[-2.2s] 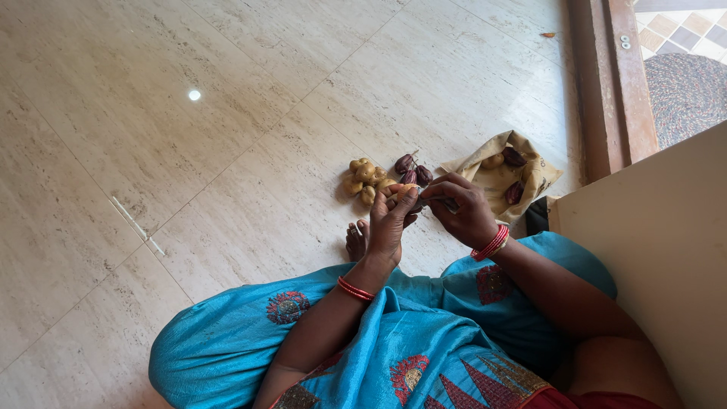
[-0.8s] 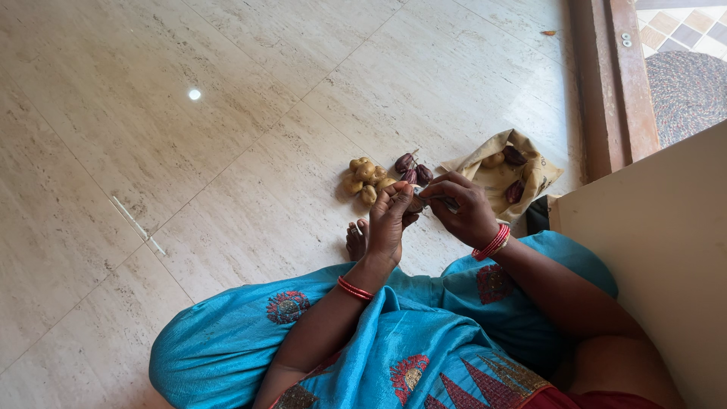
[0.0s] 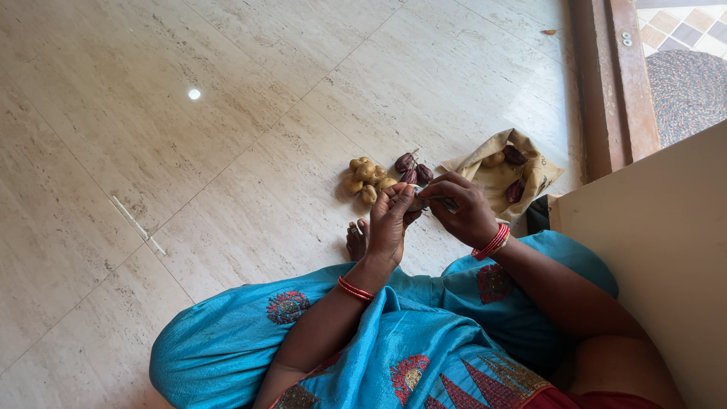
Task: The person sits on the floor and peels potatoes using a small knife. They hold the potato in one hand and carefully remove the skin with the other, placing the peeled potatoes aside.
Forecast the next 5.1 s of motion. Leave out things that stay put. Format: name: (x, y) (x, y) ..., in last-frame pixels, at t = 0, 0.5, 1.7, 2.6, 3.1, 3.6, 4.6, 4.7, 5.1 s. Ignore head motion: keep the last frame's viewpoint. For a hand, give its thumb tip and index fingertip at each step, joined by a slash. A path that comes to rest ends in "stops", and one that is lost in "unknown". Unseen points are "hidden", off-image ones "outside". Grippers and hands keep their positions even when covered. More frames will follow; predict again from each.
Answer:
left hand: (408, 190)/(407, 186) (408, 190)/(406, 185) (411, 194)/(404, 185) (425, 203)/(413, 183) (406, 190)/(407, 181) stops

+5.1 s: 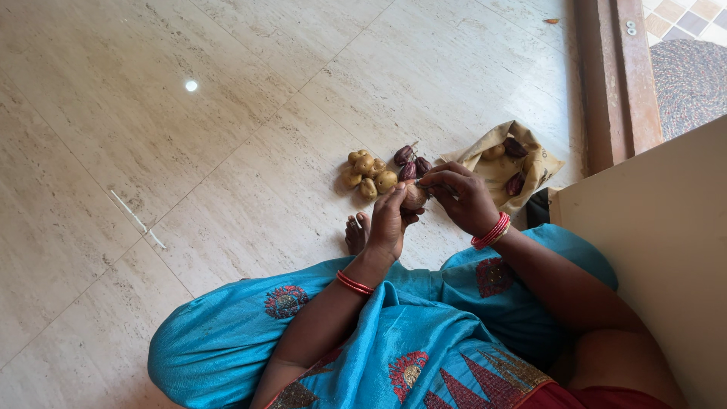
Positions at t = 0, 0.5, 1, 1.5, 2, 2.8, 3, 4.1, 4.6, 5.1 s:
left hand: (400, 185)/(414, 181) (400, 184)/(406, 176) (429, 202)/(427, 191) (392, 186)/(400, 176) (406, 188)/(401, 177) (394, 183)/(401, 175) (400, 184)/(395, 179) (412, 186)/(401, 181) (412, 189)/(417, 178) (406, 185)/(412, 179)

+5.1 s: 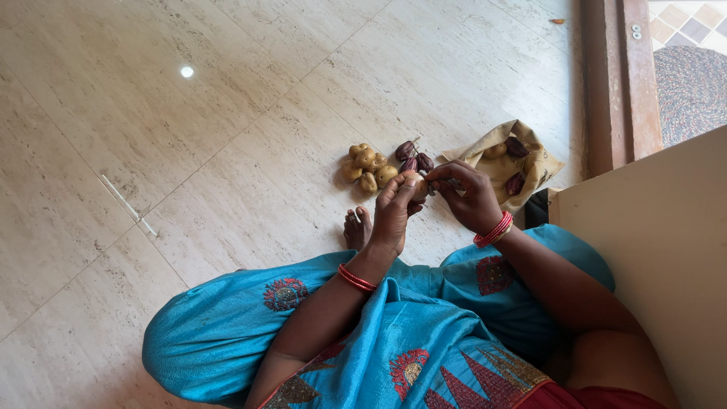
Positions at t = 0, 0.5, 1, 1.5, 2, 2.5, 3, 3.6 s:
small brown potato: (415, 187) (422, 196) (415, 189) (425, 194) (416, 186) (307, 163) (323, 190) hidden
small metal knife: (440, 182) (436, 181) (439, 182) (439, 180) (438, 178) (433, 177) (461, 149) hidden
left hand: (411, 181)/(417, 174) (410, 184)/(420, 176) (403, 178)/(411, 178) (434, 196)/(430, 175) (402, 174)/(415, 167) (313, 164)/(312, 153) (339, 205)/(335, 182) (359, 188)/(352, 169)
right hand: (434, 185)/(429, 177) (433, 185)/(430, 176) (431, 187)/(429, 177) (434, 184)/(432, 176) (433, 185)/(429, 174) (433, 182)/(428, 172) (463, 150)/(461, 143) (524, 127)/(530, 124)

